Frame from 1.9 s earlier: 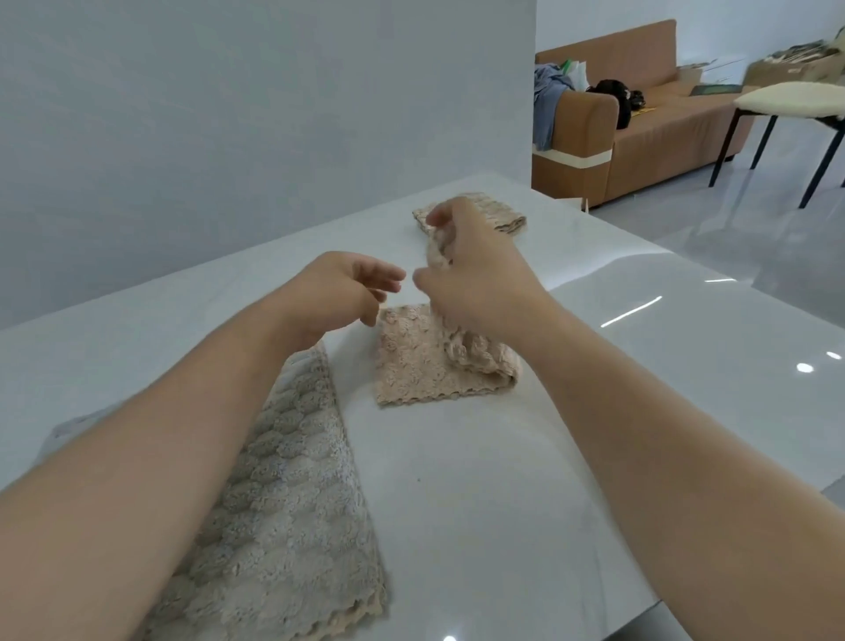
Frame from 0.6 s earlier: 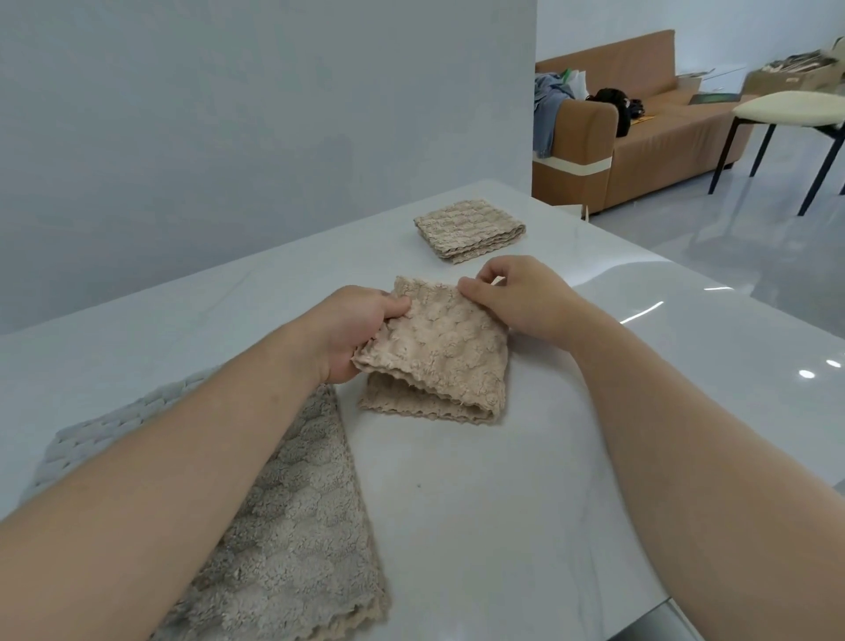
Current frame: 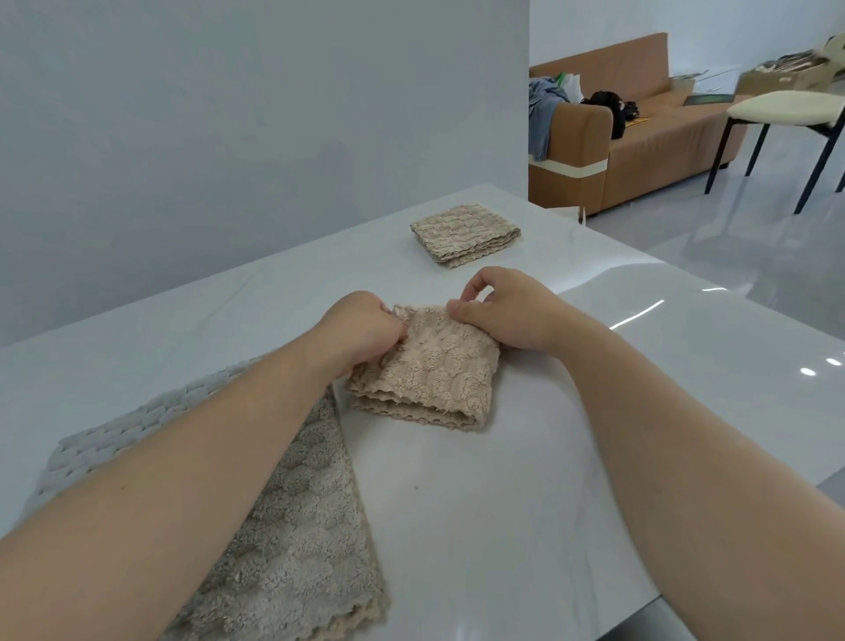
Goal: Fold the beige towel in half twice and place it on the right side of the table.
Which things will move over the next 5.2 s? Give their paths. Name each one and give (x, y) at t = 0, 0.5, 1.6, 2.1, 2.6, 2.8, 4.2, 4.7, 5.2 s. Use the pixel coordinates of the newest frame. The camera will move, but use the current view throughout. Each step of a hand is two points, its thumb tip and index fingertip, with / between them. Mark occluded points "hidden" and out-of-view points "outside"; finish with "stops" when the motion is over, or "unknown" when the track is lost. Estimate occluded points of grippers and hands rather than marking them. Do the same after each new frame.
beige textured towel: (430, 366) (433, 369) (405, 311) (402, 282) (386, 251) (390, 247) (566, 315) (586, 337) (560, 342)
left hand: (399, 332)/(395, 337) (410, 331)/(420, 323) (343, 262)/(356, 247) (359, 171)/(340, 179) (331, 182)/(338, 184) (339, 180)/(348, 185) (549, 341)/(527, 284) (583, 370)/(546, 347) (588, 347)/(531, 302)
right hand: (445, 302)/(465, 303) (444, 316)/(459, 301) (412, 238)/(445, 224) (450, 239)/(466, 223) (411, 325)/(425, 281) (410, 299)/(430, 279) (577, 256)/(592, 283) (597, 283)/(626, 289) (571, 308)/(553, 287)

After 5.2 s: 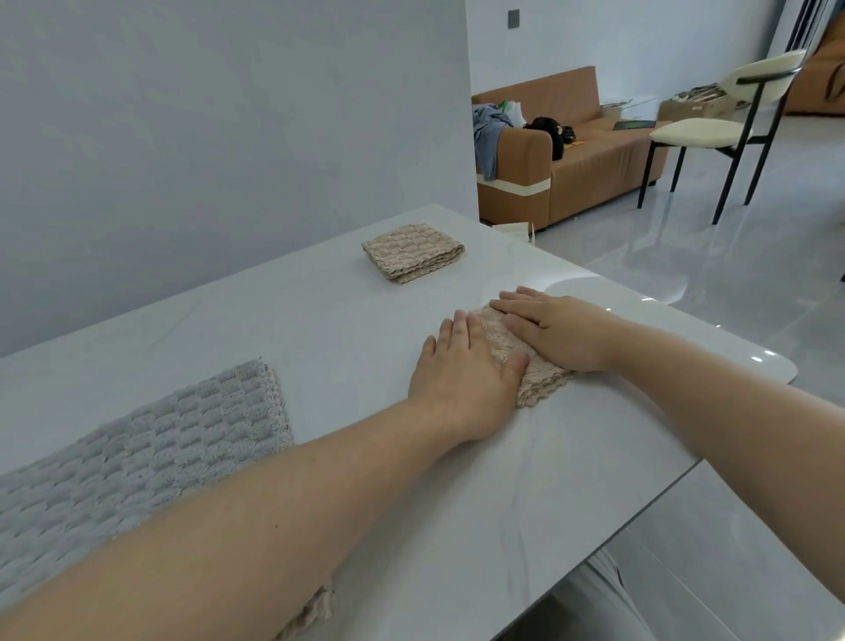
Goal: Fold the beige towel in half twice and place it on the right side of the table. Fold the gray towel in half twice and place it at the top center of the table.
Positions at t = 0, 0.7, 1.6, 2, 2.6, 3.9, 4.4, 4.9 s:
gray textured towel: (145, 463) (145, 463) (145, 463) (173, 538) (167, 540) (102, 444) (107, 480) (126, 477)
left hand: (520, 349)/(471, 311) (374, 388)/(356, 330) outside outside/(1, 463) outside outside outside outside
right hand: (506, 315)/(491, 297) (371, 327)/(367, 325) (238, 362)/(249, 365) (237, 367)/(254, 376) (234, 370)/(224, 369) (168, 318)/(179, 313) (232, 440)/(223, 436) (259, 471)/(249, 463)

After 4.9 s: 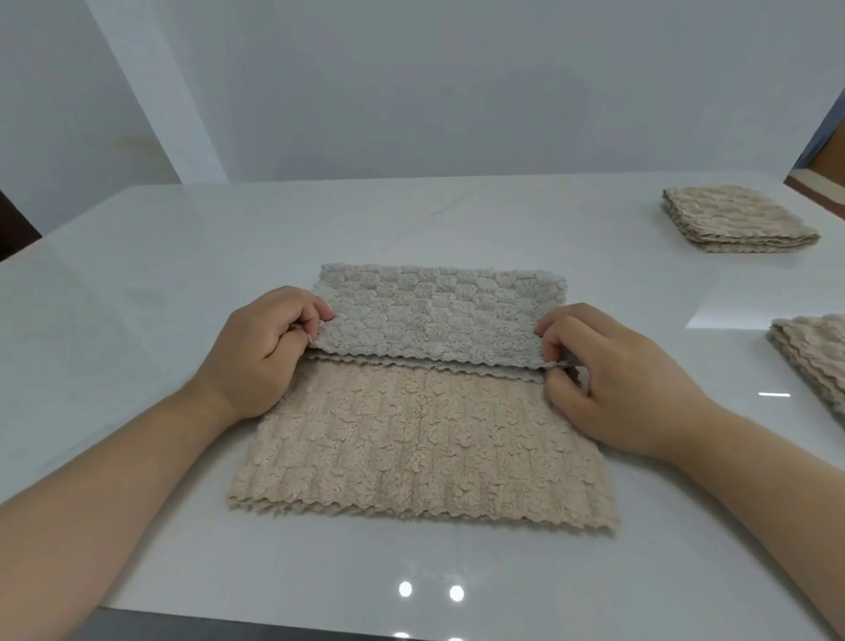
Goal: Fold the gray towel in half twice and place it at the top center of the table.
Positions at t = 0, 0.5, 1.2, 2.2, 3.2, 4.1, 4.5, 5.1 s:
gray textured towel: (438, 316) (437, 318) (437, 319) (437, 319) (472, 297) (391, 300) (383, 304) (368, 312)
left hand: (296, 334)/(309, 338) (296, 338)/(309, 346) (417, 264)/(416, 249) (360, 274)/(328, 255) (469, 310)/(456, 270) (371, 296)/(389, 277) (369, 270)/(365, 277) (340, 277)/(335, 248)
right hand: (556, 370)/(555, 360) (558, 367)/(556, 361) (460, 265)/(459, 246) (508, 290)/(527, 281) (481, 232)/(473, 217) (424, 216)/(421, 220) (435, 266)/(446, 292) (403, 253)/(406, 247)

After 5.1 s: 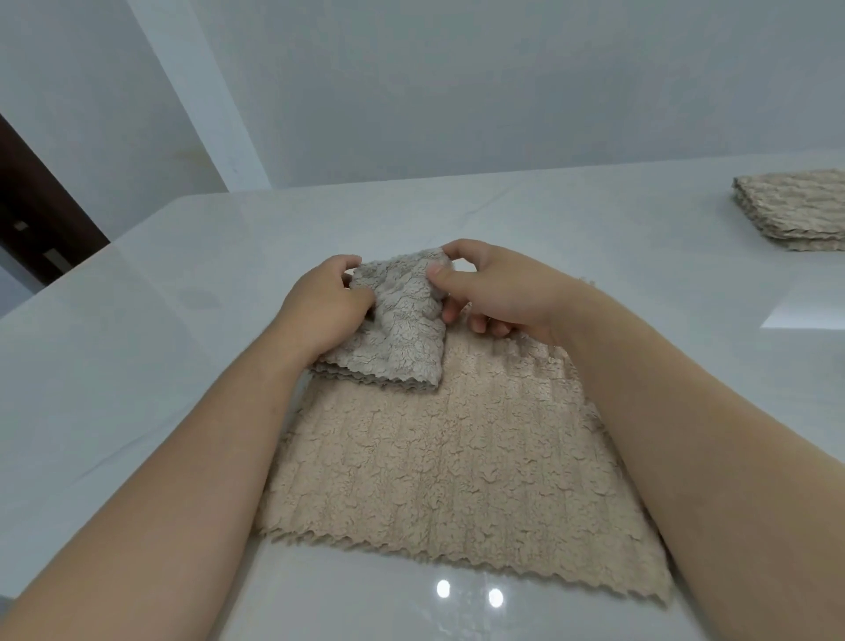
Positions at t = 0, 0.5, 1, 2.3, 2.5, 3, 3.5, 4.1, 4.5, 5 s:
gray textured towel: (395, 322) (390, 324) (388, 329) (427, 270) (439, 275) (461, 273) (548, 215) (550, 208) (558, 197) (587, 203)
left hand: (364, 288)/(361, 257) (368, 262)/(363, 272) (366, 289)/(386, 274) (400, 229)/(401, 215) (416, 221)/(412, 209) (440, 207)/(414, 187) (508, 123)/(509, 142) (530, 95)/(497, 118) (559, 95)/(531, 122) (581, 99)/(551, 133)
right hand: (426, 264)/(432, 256) (434, 265)/(447, 272) (424, 270)/(441, 269) (474, 203)/(492, 200) (471, 195)/(520, 194) (515, 183)/(571, 191) (606, 130)/(643, 141) (623, 138)/(635, 140) (585, 280)/(627, 202) (634, 293)/(651, 239)

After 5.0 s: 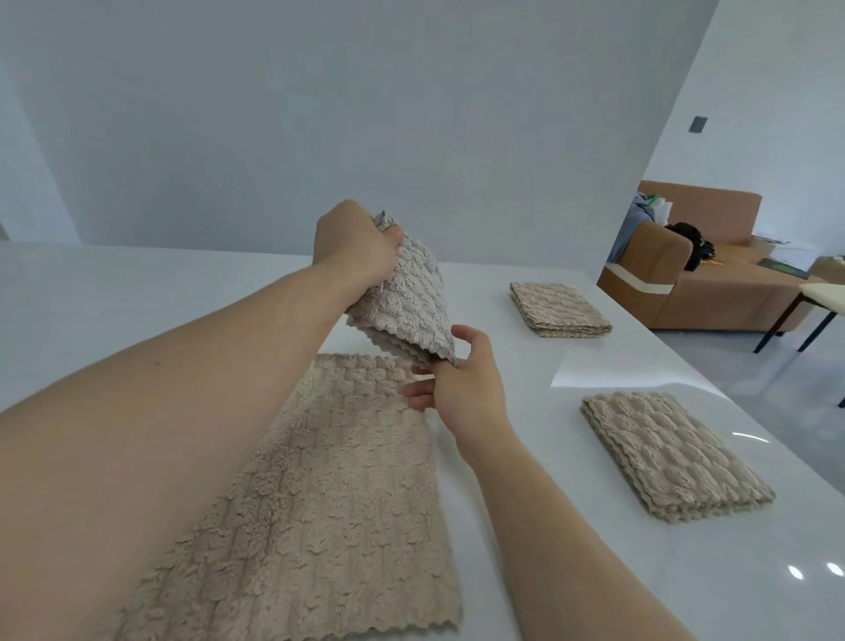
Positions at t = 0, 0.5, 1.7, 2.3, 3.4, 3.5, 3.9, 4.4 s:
gray textured towel: (405, 297) (448, 314) (373, 311) (327, 281) (329, 291) stops
left hand: (397, 223)/(376, 243) (466, 227)/(440, 234) (350, 269)/(337, 292) (312, 254)/(300, 268) (309, 266)/(289, 252) (314, 253)/(300, 240) (331, 282)/(326, 266) (329, 269)/(319, 245)
right hand: (440, 368)/(450, 328) (476, 315)/(451, 328) (416, 272)/(424, 295) (369, 265)/(372, 270) (363, 267)/(388, 259) (362, 254)/(383, 248) (356, 283)/(362, 271) (355, 271)/(365, 249)

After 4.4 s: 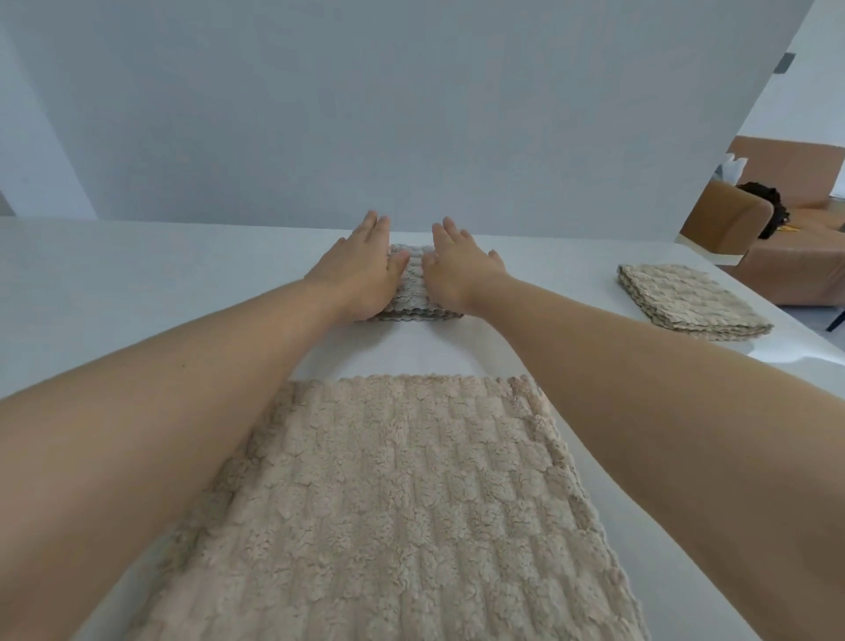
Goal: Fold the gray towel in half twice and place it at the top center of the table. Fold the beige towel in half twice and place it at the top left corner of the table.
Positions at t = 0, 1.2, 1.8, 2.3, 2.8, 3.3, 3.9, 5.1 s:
beige textured towel: (403, 502) (403, 502) (382, 512) (383, 513) (386, 520) (398, 569) outside outside
left hand: (400, 251)/(382, 219) (254, 404)/(261, 394) (245, 401)/(259, 382) (224, 418)/(265, 377) (202, 429)/(241, 421) (128, 617)/(149, 627) outside outside
right hand: (432, 254)/(440, 224) (555, 381)/(536, 363) (538, 391)/(524, 371) (541, 396)/(523, 361) (555, 404)/(551, 403) (656, 554)/(616, 529) outside outside

